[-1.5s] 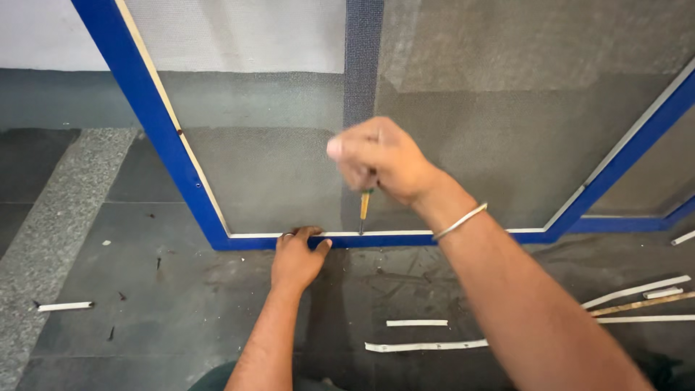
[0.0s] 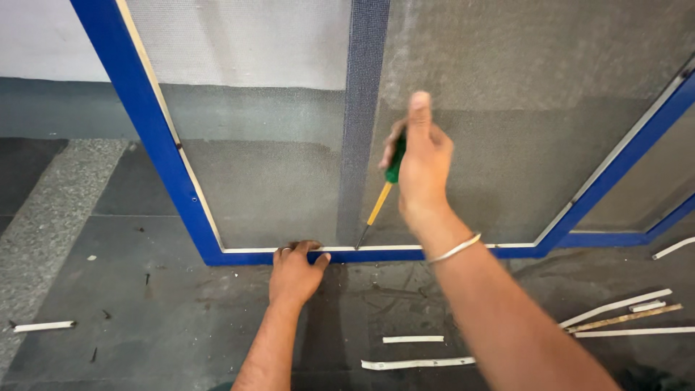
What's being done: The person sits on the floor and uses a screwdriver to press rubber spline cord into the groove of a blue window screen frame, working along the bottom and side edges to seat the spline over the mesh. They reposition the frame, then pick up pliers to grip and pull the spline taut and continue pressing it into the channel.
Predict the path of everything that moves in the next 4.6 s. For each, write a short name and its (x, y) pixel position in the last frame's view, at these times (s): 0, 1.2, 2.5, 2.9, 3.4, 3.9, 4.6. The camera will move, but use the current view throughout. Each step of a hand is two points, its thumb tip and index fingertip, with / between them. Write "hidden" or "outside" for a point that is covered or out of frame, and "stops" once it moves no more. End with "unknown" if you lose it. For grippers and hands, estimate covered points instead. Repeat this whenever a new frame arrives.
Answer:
screwdriver with green handle and yellow shaft: (384, 192) (379, 198) (368, 182) (369, 186) (373, 180) (380, 204) (369, 197)
blue window screen frame with mesh: (382, 128) (374, 123) (371, 132) (369, 125) (367, 128) (374, 124) (376, 127)
left hand: (326, 257)/(317, 245) (333, 256)/(324, 240) (353, 261)/(344, 241) (355, 257)/(347, 236) (355, 256)/(347, 237) (357, 263)/(350, 246) (356, 256)/(345, 248)
right hand: (425, 104)/(404, 146) (417, 111)/(417, 134) (390, 131)/(372, 121) (403, 109)/(391, 120) (401, 111)/(387, 134) (408, 112)/(393, 152) (375, 162)/(380, 135)

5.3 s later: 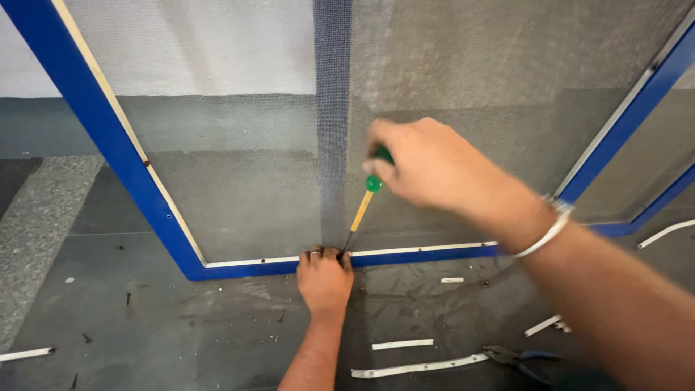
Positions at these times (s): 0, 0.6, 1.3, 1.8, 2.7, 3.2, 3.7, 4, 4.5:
screwdriver with green handle and yellow shaft: (367, 198) (385, 212) (371, 213) (445, 211) (257, 213) (260, 224) (384, 241) (376, 237) (363, 243)
blue window screen frame with mesh: (353, 130) (360, 131) (372, 130) (372, 130) (356, 130) (349, 141) (452, 139) stops
left hand: (346, 255)/(334, 255) (354, 257)/(342, 259) (329, 295)/(317, 291) (315, 303)/(316, 291) (197, 270)/(129, 261) (207, 270)/(174, 260) (289, 277)/(266, 263) (294, 279)/(268, 259) (297, 280)/(266, 260)
right hand: (359, 171)/(367, 152) (407, 192)/(393, 186) (392, 146)/(397, 102) (541, 143)/(542, 135) (309, 147)/(302, 166) (313, 170)/(305, 185) (435, 187)/(414, 193) (414, 178)/(410, 201) (387, 169)/(387, 209)

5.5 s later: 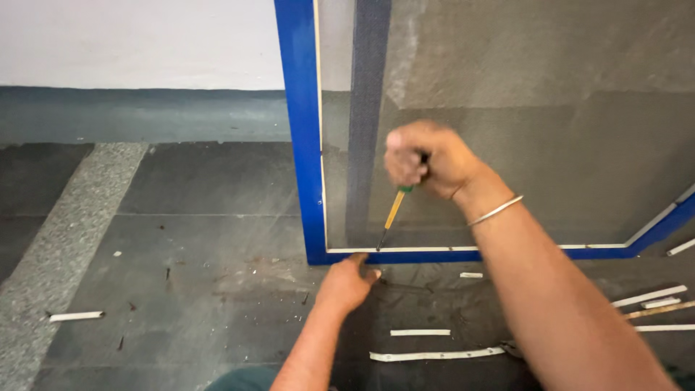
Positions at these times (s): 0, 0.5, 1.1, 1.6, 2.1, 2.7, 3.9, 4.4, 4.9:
screwdriver with green handle and yellow shaft: (399, 199) (397, 204) (412, 201) (409, 208) (403, 198) (403, 215) (419, 221) (418, 225) (417, 228)
right hand: (392, 135)/(415, 159) (400, 147)/(425, 172) (422, 135)/(446, 159) (415, 141)/(441, 174) (403, 129)/(430, 160) (427, 213)/(436, 197) (444, 234)/(459, 210) (435, 228)/(462, 214) (444, 223)/(423, 205)

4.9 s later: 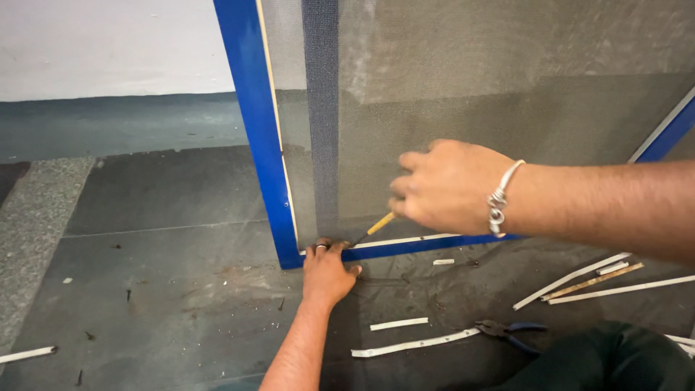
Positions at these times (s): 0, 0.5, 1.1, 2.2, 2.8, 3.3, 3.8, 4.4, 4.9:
screwdriver with green handle and yellow shaft: (386, 219) (427, 224) (488, 241) outside hidden hidden hidden (514, 228) (619, 221)
blue window screen frame with mesh: (451, 122) (453, 121) (468, 116) (493, 94) (511, 79) (402, 72) (346, 103) (363, 120) (363, 120)
left hand: (358, 269)/(346, 243) (366, 254)/(355, 242) (377, 240)/(362, 237) (340, 5)/(328, 14) (245, 88)/(219, 69) (330, 258)/(324, 256) (366, 250)/(369, 258) (381, 262)/(374, 257) (413, 275)/(390, 247)
right hand: (411, 212)/(390, 196) (457, 241)/(474, 215) (555, 262)/(546, 234) outside outside outside outside (602, 252)/(581, 214) (667, 156)/(662, 167)

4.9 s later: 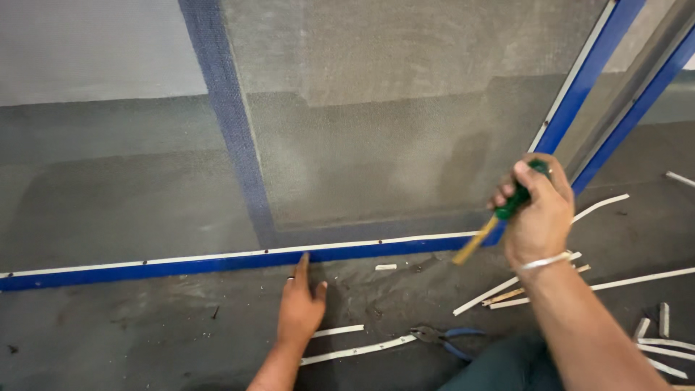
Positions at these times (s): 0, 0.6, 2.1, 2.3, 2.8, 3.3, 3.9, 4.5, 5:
screwdriver with green handle and yellow shaft: (485, 230) (430, 198) (421, 209) (414, 212) (415, 214) (378, 195) (395, 177) (412, 199) (411, 198)
blue window screen frame with mesh: (282, 130) (300, 141) (298, 138) (296, 138) (294, 140) (288, 138) (284, 134) (280, 132) (275, 127)
left hand: (324, 285)/(304, 256) (339, 282)/(329, 245) (341, 291)/(329, 247) (341, 290)/(328, 246) (341, 290)/(327, 247) (340, 289)/(326, 246) (341, 291)/(324, 246) (341, 296)/(320, 249) (341, 298)/(318, 248)
right hand: (524, 162)/(522, 173) (495, 140)/(477, 169) (474, 156)/(461, 185) (464, 165)/(453, 195) (463, 163)/(452, 193) (378, 147)/(399, 167) (424, 99)/(416, 129) (472, 134)/(453, 163) (472, 134)/(453, 160)

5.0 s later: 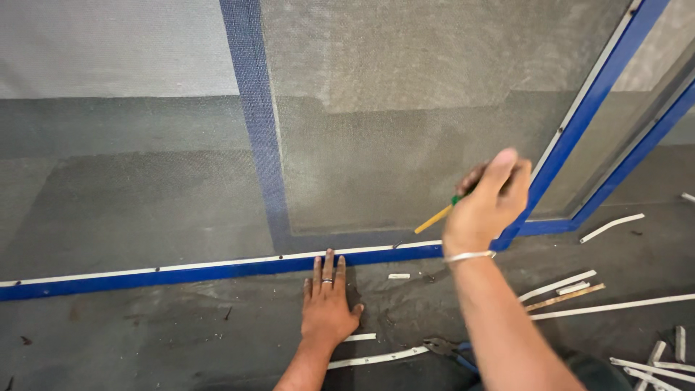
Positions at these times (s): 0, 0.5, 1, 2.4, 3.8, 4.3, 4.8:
screwdriver with green handle and yellow shaft: (444, 212) (448, 196) (441, 192) (423, 217) (414, 208) (446, 234) (443, 247)
blue window screen frame with mesh: (300, 133) (298, 130) (297, 130) (292, 157) (279, 151) stops
left hand: (360, 308)/(337, 256) (361, 309)/(334, 254) (360, 308)/(333, 254) (196, 240)/(188, 237) (199, 241)/(179, 236) (199, 250)/(180, 244) (201, 253)/(177, 244)
right hand: (512, 151)/(490, 175) (502, 109)/(480, 144) (493, 111)/(472, 147) (450, 153)/(472, 183) (419, 173)/(451, 183) (468, 221)/(505, 223) (482, 241)/(494, 239)

